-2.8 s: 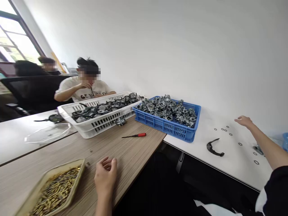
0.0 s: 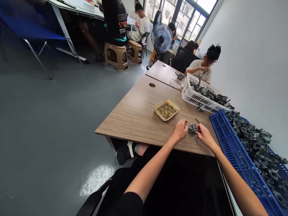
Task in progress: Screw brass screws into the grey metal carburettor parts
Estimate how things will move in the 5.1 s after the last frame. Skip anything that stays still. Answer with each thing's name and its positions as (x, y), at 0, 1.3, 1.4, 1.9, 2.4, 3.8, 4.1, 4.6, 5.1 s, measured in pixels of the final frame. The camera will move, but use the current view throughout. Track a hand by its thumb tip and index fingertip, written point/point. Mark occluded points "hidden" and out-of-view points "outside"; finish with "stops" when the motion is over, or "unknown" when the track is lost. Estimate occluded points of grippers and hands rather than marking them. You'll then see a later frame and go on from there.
grey metal carburettor body: (193, 129) (189, 128) (189, 127) (190, 127) (188, 127) stops
left hand: (185, 126)/(188, 123) (194, 129)/(190, 126) (194, 129)/(190, 126) (191, 130)/(190, 123) (190, 130)/(187, 122) (188, 132)/(186, 123) (187, 131)/(184, 122) (187, 130)/(184, 122) (190, 129)/(187, 122)
right hand: (196, 132)/(196, 130) (192, 133)/(194, 128) (192, 132)/(194, 127) (194, 132)/(193, 129) outside outside/(246, 213) outside/(244, 213) outside outside

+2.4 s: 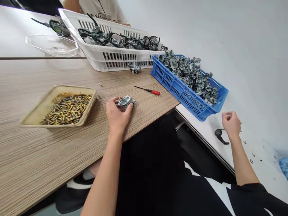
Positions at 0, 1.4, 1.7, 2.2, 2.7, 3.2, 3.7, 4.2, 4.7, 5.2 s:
black wristwatch: (219, 134) (211, 133) (210, 134) (213, 133) (212, 120) hidden hidden hidden hidden hidden
left hand: (131, 105)/(120, 98) (131, 107)/(120, 100) (130, 107)/(118, 100) (129, 106)/(118, 100) (129, 103)/(120, 98) (131, 104)/(119, 97) (137, 111)/(121, 95) (55, 109)/(66, 106) (62, 113)/(74, 114) (62, 106)/(69, 107)
right hand: (222, 112)/(225, 115) (210, 137)/(199, 129) (209, 138)/(199, 130) (212, 137)/(203, 128) (207, 119)/(210, 117) (184, 119)/(186, 120) (127, 103)/(127, 97) (131, 99)/(129, 96) (135, 98)/(131, 96) (136, 98)/(131, 96)

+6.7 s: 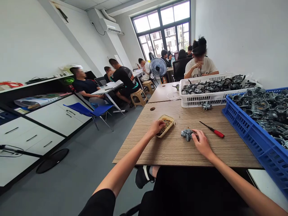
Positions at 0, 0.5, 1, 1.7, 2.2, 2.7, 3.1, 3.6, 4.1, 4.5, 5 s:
red-handled screwdriver: (213, 130) (213, 130) (213, 130) (213, 130) (213, 130) (213, 130) (213, 130) (207, 122) (199, 131) stops
left hand: (165, 124)/(165, 125) (165, 123)/(166, 124) (165, 124)/(166, 125) (165, 123)/(166, 125) (186, 136)/(185, 137) (188, 135)/(188, 135) (188, 133)/(188, 133) (189, 134)/(186, 124) (187, 133)/(188, 127) stops
right hand: (193, 133)/(191, 131) (193, 133)/(191, 131) (193, 134)/(191, 131) (193, 134)/(191, 130) (193, 134)/(191, 130) (196, 132)/(194, 129) (218, 133)/(221, 128) (216, 124)/(215, 122) (210, 130)/(203, 128) stops

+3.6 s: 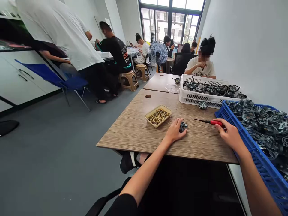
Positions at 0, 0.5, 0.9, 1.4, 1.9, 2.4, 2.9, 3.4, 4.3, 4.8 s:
red-handled screwdriver: (208, 122) (202, 128) (201, 128) (202, 127) (202, 128) (202, 129) (201, 130) (201, 137) (204, 135) (204, 136)
right hand: (215, 125)/(213, 123) (211, 129)/(205, 126) (210, 130)/(202, 127) (212, 130)/(204, 126) (212, 130)/(203, 127) (208, 131)/(204, 129) (205, 131)/(205, 131) (205, 139)/(203, 139) (213, 137)/(210, 138) (212, 137)/(208, 138)

